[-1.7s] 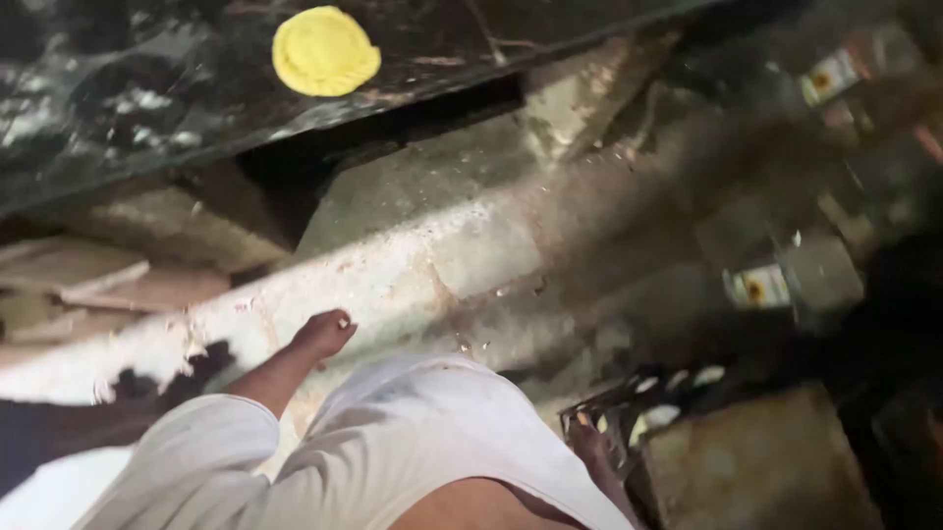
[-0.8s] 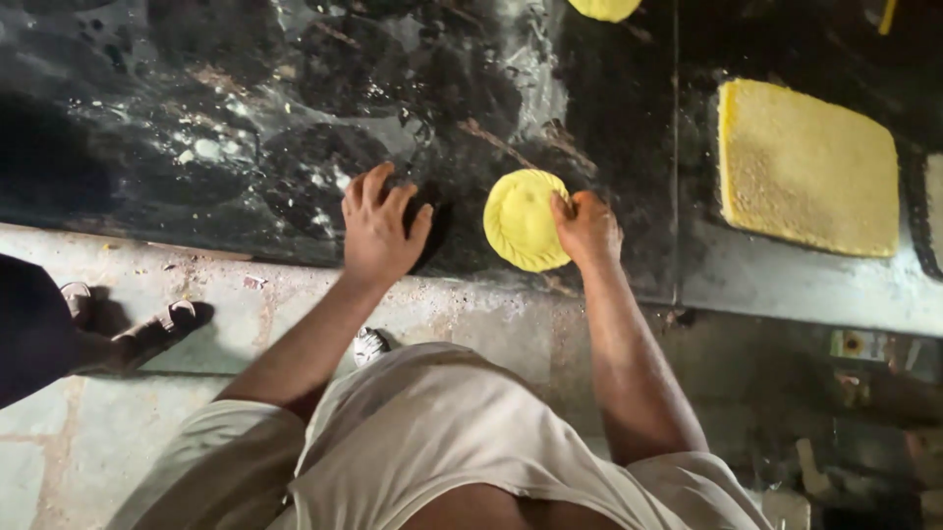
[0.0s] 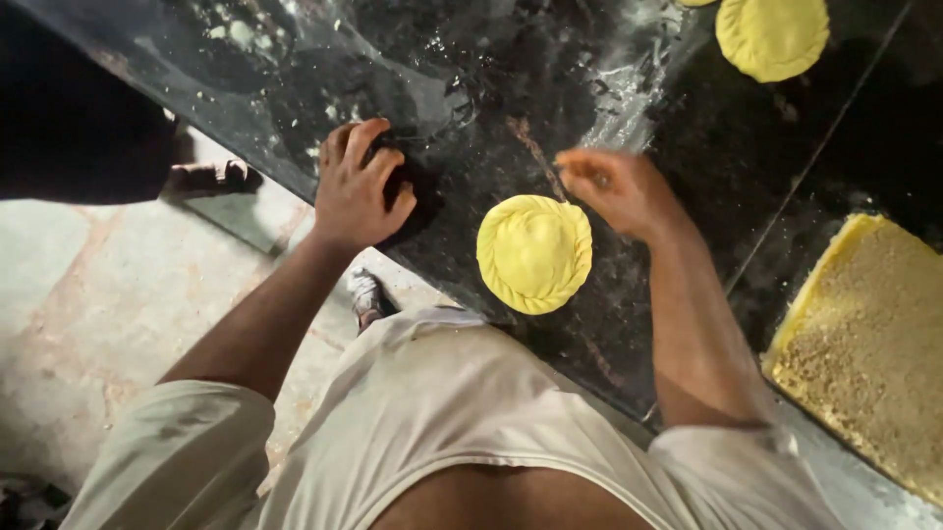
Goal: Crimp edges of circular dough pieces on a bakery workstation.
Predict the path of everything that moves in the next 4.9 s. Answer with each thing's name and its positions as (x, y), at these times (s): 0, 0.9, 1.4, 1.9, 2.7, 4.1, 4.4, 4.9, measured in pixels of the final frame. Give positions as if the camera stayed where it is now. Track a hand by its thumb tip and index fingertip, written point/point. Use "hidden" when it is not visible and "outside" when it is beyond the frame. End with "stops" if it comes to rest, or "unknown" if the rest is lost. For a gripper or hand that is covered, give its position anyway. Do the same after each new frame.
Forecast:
round yellow crimped dough piece: (533, 253) (529, 253) (530, 254) (531, 253) (527, 255) (503, 254) (502, 253) (487, 253)
right hand: (564, 186)/(557, 157) (594, 240)/(577, 222) (576, 239)/(580, 229) (589, 231)/(589, 214) (582, 264)/(585, 255) (560, 203)/(579, 164) (609, 272)/(624, 234) (576, 212)/(634, 140)

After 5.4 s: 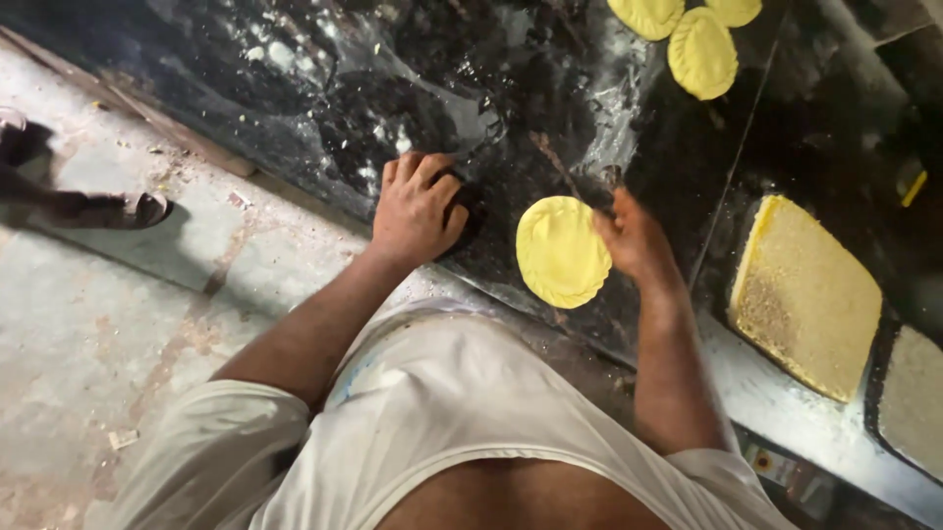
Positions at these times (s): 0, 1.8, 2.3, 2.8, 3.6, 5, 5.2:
round yellow crimped dough piece: (563, 252) hidden hidden outside hidden hidden hidden
round yellow filled dough piece: hidden hidden outside (569, 17) (562, 229) stops
left hand: (460, 208)/(455, 189) (460, 199)/(460, 154) (467, 198)/(461, 153) (466, 196)/(464, 149) (476, 207)/(476, 165) (477, 223)/(480, 198) (478, 221)/(478, 198)

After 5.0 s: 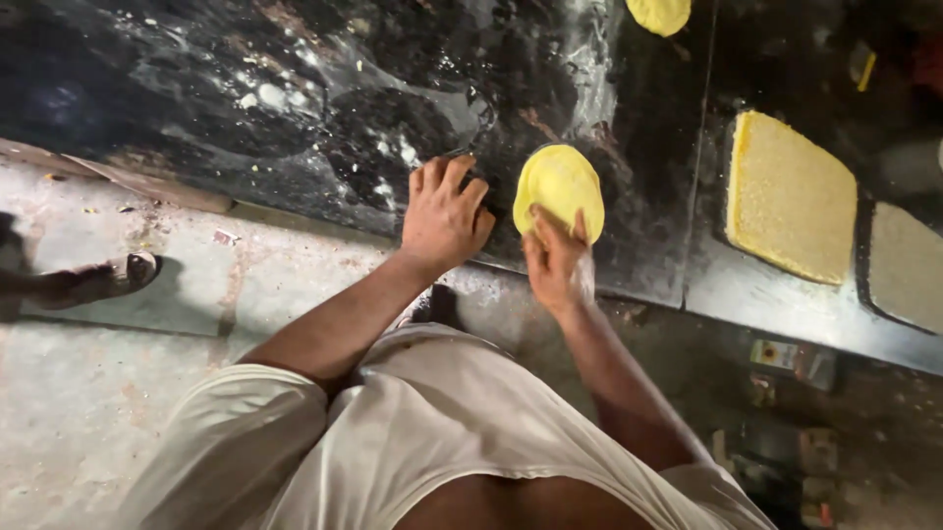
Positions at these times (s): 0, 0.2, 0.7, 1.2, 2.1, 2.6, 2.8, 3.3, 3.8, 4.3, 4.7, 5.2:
right hand: (517, 241)/(527, 209) (503, 240)/(521, 205) (520, 208)/(530, 178) (532, 177)/(532, 170) (599, 152)/(587, 161) (606, 194)/(590, 178) (619, 194)/(594, 183) (604, 231)/(593, 215) (586, 251)/(581, 232) (600, 180)/(582, 165) (594, 161)/(584, 151) (579, 163)/(580, 155)

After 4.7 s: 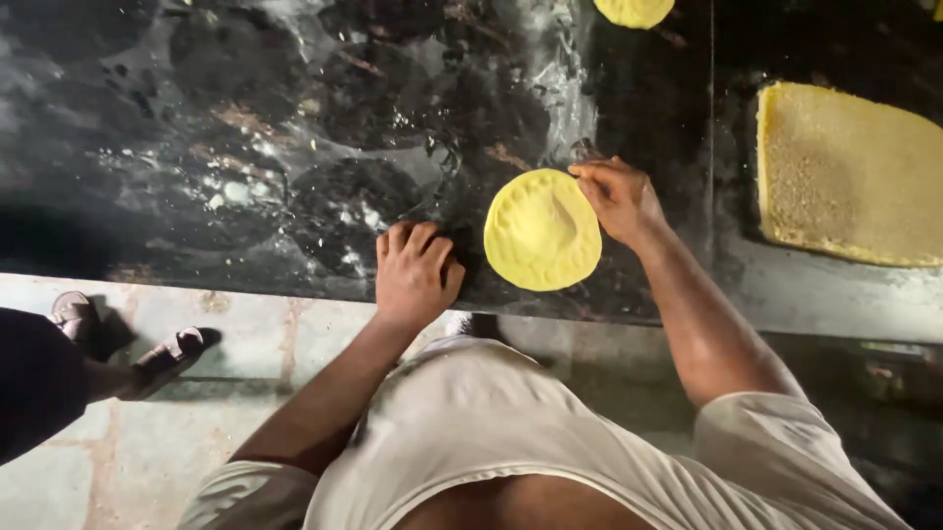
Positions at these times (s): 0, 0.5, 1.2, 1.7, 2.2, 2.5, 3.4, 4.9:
left hand: (457, 263)/(451, 249) (457, 260)/(451, 243) (455, 260)/(449, 247) (457, 268)/(452, 254) (453, 263)/(449, 251) (455, 266)/(454, 254) (525, 361)/(507, 349) unknown
right hand: (581, 187)/(571, 177) (565, 192)/(564, 184) (594, 210)/(581, 198) (603, 222)/(589, 204) (603, 243)/(589, 219) (643, 338)/(635, 330) (724, 521)/(724, 517) outside

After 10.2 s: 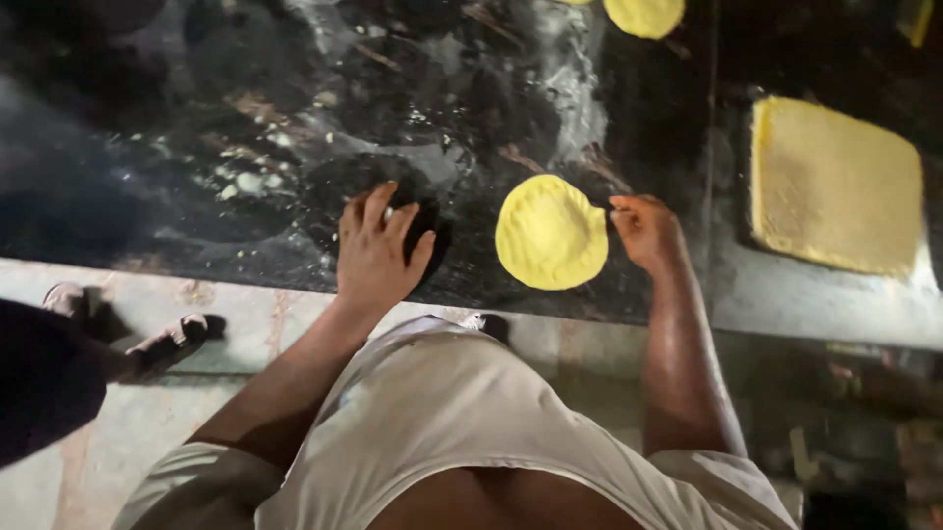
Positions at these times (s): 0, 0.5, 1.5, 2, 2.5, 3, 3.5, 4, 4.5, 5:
round yellow filled dough piece: (551, 231) (548, 232) (547, 230) (549, 231) (552, 233) (552, 232) (547, 231) (550, 231) (557, 232) (529, 252)
left hand: (432, 236)/(417, 208) (423, 238)/(414, 211) (413, 245)/(411, 228) (412, 248)/(410, 230) (408, 250)/(407, 233) (409, 248)/(405, 236) (410, 246)/(406, 237) (411, 245)/(406, 230) (412, 238)/(405, 215) (409, 236)/(399, 212)
right hand: (615, 213)/(615, 198) (610, 263)/(596, 236) (587, 261)/(592, 251) (590, 262)/(603, 257) (580, 272)/(598, 270) (590, 266)/(597, 276) (547, 298)/(559, 274) (599, 230)/(605, 226) (577, 221)/(585, 180) (588, 216)/(581, 190)

